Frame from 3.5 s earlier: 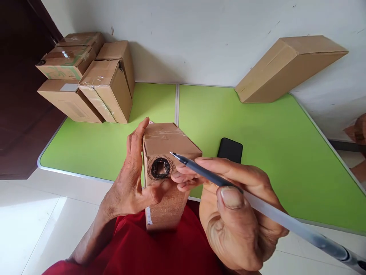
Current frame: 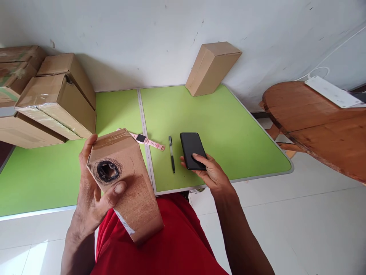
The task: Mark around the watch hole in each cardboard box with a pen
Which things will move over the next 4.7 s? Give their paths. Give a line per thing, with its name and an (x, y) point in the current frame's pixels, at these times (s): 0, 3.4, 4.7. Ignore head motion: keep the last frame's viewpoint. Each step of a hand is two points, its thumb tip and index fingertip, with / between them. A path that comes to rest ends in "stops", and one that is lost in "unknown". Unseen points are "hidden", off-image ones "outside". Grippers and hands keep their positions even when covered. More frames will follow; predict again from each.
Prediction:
long cardboard box with a round black-rimmed hole: (127, 183) (104, 172) (127, 189)
black smartphone: (193, 150) (151, 195) (182, 149)
left hand: (126, 179)/(98, 132) (125, 198)/(106, 132) (121, 183)/(92, 133)
right hand: (190, 153)/(191, 152) (176, 172)/(161, 190) (186, 146)/(188, 148)

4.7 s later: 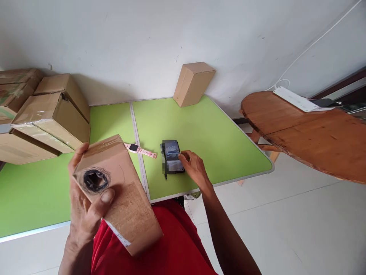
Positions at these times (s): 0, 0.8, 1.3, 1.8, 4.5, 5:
long cardboard box with a round black-rimmed hole: (117, 192) (220, 106) (213, 91) (198, 99) stops
wide taped cardboard box with a corner hole: (53, 124) (53, 124) (53, 124) (53, 124) hidden (133, 206)
left hand: (113, 189)/(87, 145) (209, 138)/(200, 111) (200, 137)/(195, 121) (77, 142)/(68, 135) unknown
right hand: (176, 153)/(178, 155) (200, 124)/(220, 120) (209, 98)/(216, 96) (165, 117)/(177, 107) unknown

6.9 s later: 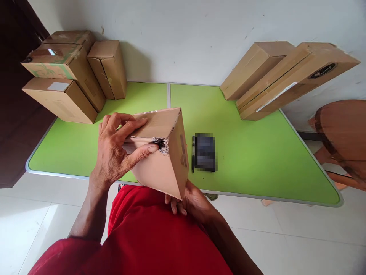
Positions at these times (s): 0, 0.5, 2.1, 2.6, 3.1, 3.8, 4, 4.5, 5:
wide taped cardboard box with a corner hole: (160, 151) (159, 152) (176, 169) (170, 172) (161, 167) (157, 168) (153, 169) (155, 168) (162, 168)
black and translucent pen: (193, 154) (193, 154) (193, 154) (193, 154) (193, 154) (193, 154) (193, 154) (194, 148) (253, 132)
left hand: (158, 147)/(151, 121) (157, 159)/(151, 126) (159, 157)/(181, 152) (161, 157)/(173, 158) (149, 173)/(157, 121) (138, 176)/(150, 130) (133, 175)/(142, 130) (139, 176)/(149, 129) (155, 178)/(159, 129)
right hand: (177, 176)/(165, 193) (189, 154)/(182, 134) unknown

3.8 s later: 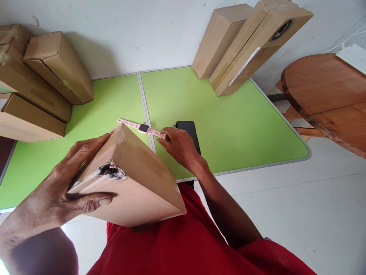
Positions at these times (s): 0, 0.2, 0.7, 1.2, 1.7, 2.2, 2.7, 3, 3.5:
black and translucent pen: (170, 147) (170, 147) (172, 141) hidden hidden hidden (233, 137) (175, 145) (171, 145)
left hand: (111, 194)/(111, 139) (106, 194)/(104, 141) (113, 193)/(111, 138) (127, 193)/(123, 135) (129, 192)/(122, 135) (128, 191)/(120, 135) (125, 189)/(117, 136) (121, 183)/(115, 135) (120, 183)/(116, 135)
right hand: (161, 138)/(160, 135) (164, 132)/(165, 132) (176, 151)/(177, 152) (188, 137)/(193, 137) (153, 179)/(137, 181) (157, 180)/(144, 184) (158, 167)/(162, 160) (172, 151)/(172, 151) (181, 145)/(188, 140)

